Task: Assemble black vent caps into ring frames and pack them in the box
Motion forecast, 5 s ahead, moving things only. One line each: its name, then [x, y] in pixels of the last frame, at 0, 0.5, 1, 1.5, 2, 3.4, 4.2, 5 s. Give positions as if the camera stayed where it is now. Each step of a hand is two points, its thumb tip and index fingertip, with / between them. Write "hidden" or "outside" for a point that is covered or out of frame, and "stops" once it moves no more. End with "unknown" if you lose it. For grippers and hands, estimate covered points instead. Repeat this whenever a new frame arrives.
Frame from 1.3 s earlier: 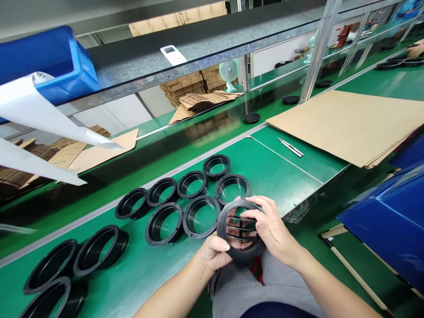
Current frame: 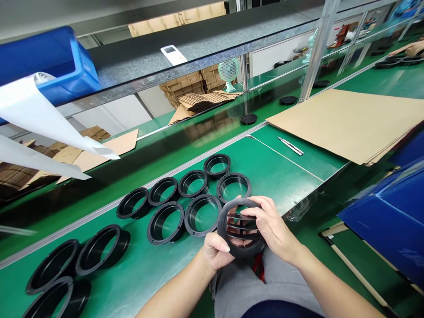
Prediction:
black round louvered vent cap: [242, 228] [243, 228] [244, 228] [244, 229] [235, 217] [174, 189] [173, 191] [178, 189]
left hand: [227, 251]/[245, 203] [227, 249]/[247, 203] [228, 243]/[249, 203] [228, 248]/[249, 204] [219, 239]/[241, 202] [166, 202]/[172, 173] [151, 205]/[160, 178] [166, 197]/[177, 178]
right hand: [257, 220]/[241, 216] [258, 219]/[241, 215] [259, 218]/[244, 215] [259, 221]/[244, 214] [244, 216]/[236, 202] [182, 177]/[176, 180] [185, 179]/[176, 182] [186, 179]/[176, 180]

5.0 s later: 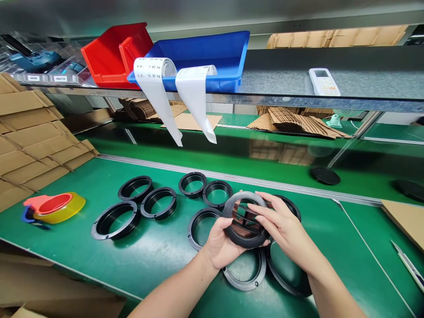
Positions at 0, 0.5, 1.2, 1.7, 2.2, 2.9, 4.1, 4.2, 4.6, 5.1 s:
black round louvered vent cap: [246, 220] [247, 221] [247, 219] [244, 219] [237, 215] [238, 214] [238, 228] [239, 229] [239, 228] [247, 232]
left hand: [233, 220]/[248, 203] [234, 225]/[252, 206] [234, 220]/[251, 210] [226, 230]/[243, 197] [249, 256]/[222, 193] [262, 246]/[225, 193] unknown
right hand: [261, 218]/[248, 207] [261, 217]/[248, 209] [260, 214]/[248, 206] [258, 216]/[246, 205] [248, 219]/[239, 205] [247, 218]/[236, 215] [253, 225]/[246, 222] [252, 226]/[244, 225] [252, 226]/[241, 227] [260, 228]/[253, 232]

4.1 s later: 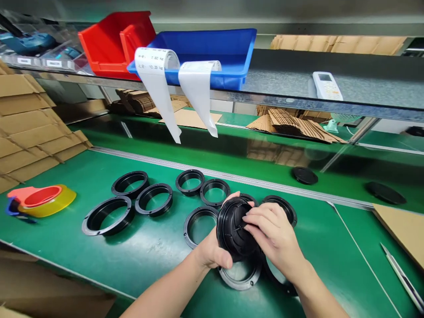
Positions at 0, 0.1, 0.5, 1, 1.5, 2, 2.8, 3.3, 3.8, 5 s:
black round louvered vent cap: [237, 228] [239, 228] [239, 228] [246, 232] [246, 232] [240, 231] [239, 229] [238, 226] [245, 206] [244, 234]
right hand: [252, 225]/[246, 222] [251, 225]/[243, 224] [252, 226]/[240, 227] [259, 228]/[252, 232] [254, 230]/[253, 231] [253, 227]/[245, 236] [253, 225]/[243, 229] [271, 209]/[265, 209] [263, 206]/[255, 202] [258, 221]/[242, 225]

